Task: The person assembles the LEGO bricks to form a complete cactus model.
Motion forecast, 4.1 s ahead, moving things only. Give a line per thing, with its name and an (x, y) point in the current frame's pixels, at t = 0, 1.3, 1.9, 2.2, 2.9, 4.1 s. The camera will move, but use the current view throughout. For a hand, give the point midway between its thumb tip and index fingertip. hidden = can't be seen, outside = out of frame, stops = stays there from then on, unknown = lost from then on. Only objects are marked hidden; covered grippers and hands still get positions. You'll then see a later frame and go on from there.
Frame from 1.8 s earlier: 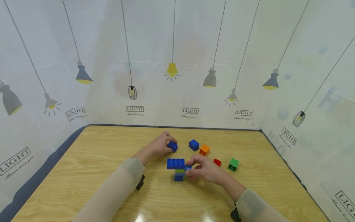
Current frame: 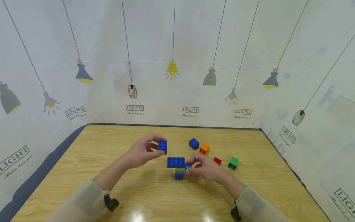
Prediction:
blue square brick: (163, 147) (167, 155) stops
left hand: (166, 145) (172, 150) stops

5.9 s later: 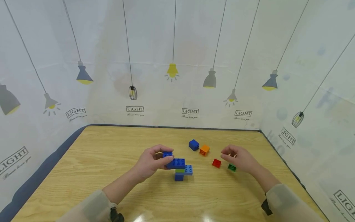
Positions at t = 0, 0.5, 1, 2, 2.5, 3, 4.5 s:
flat red brick: (217, 163) (217, 163) (216, 163) (212, 156) (207, 160) (199, 163) (191, 167)
right hand: (219, 153) (218, 157) (214, 160) (207, 155) (205, 158) (195, 161) (188, 164)

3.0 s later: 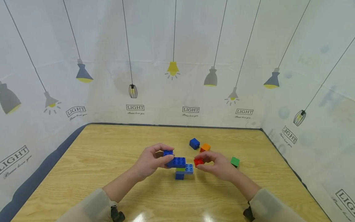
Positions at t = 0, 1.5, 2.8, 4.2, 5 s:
flat red brick: (199, 162) (192, 166) stops
right hand: (196, 160) (189, 163) (199, 161) (232, 156) (229, 158)

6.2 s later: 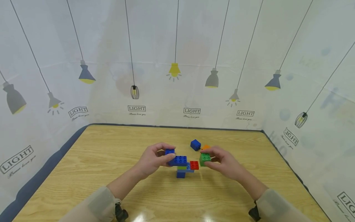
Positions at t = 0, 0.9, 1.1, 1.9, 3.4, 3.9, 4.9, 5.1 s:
right hand: (201, 155) (196, 156) (196, 156) (196, 156) (197, 152) (208, 147) stops

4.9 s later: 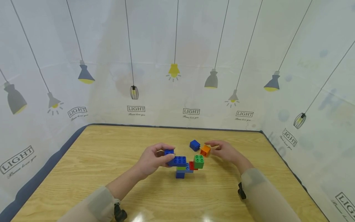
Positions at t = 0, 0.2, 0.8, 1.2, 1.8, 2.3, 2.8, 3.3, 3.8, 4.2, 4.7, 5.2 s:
orange square brick: (205, 150) (206, 151) (212, 156) (213, 157) (212, 149) (200, 148) (186, 153) (182, 155) stops
right hand: (206, 145) (205, 147) (211, 154) (212, 153) (211, 146) (199, 144) (187, 149) (181, 151) stops

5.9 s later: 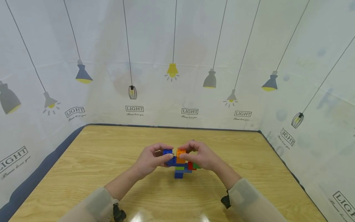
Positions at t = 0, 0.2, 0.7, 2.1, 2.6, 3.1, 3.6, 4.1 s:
blue square brick: (192, 144) (192, 144) (192, 144) (192, 144) (193, 145) (193, 145) (195, 145) (203, 142)
right hand: (180, 151) (180, 151) (180, 151) (199, 140) (195, 141) (193, 143) (196, 143) (203, 138)

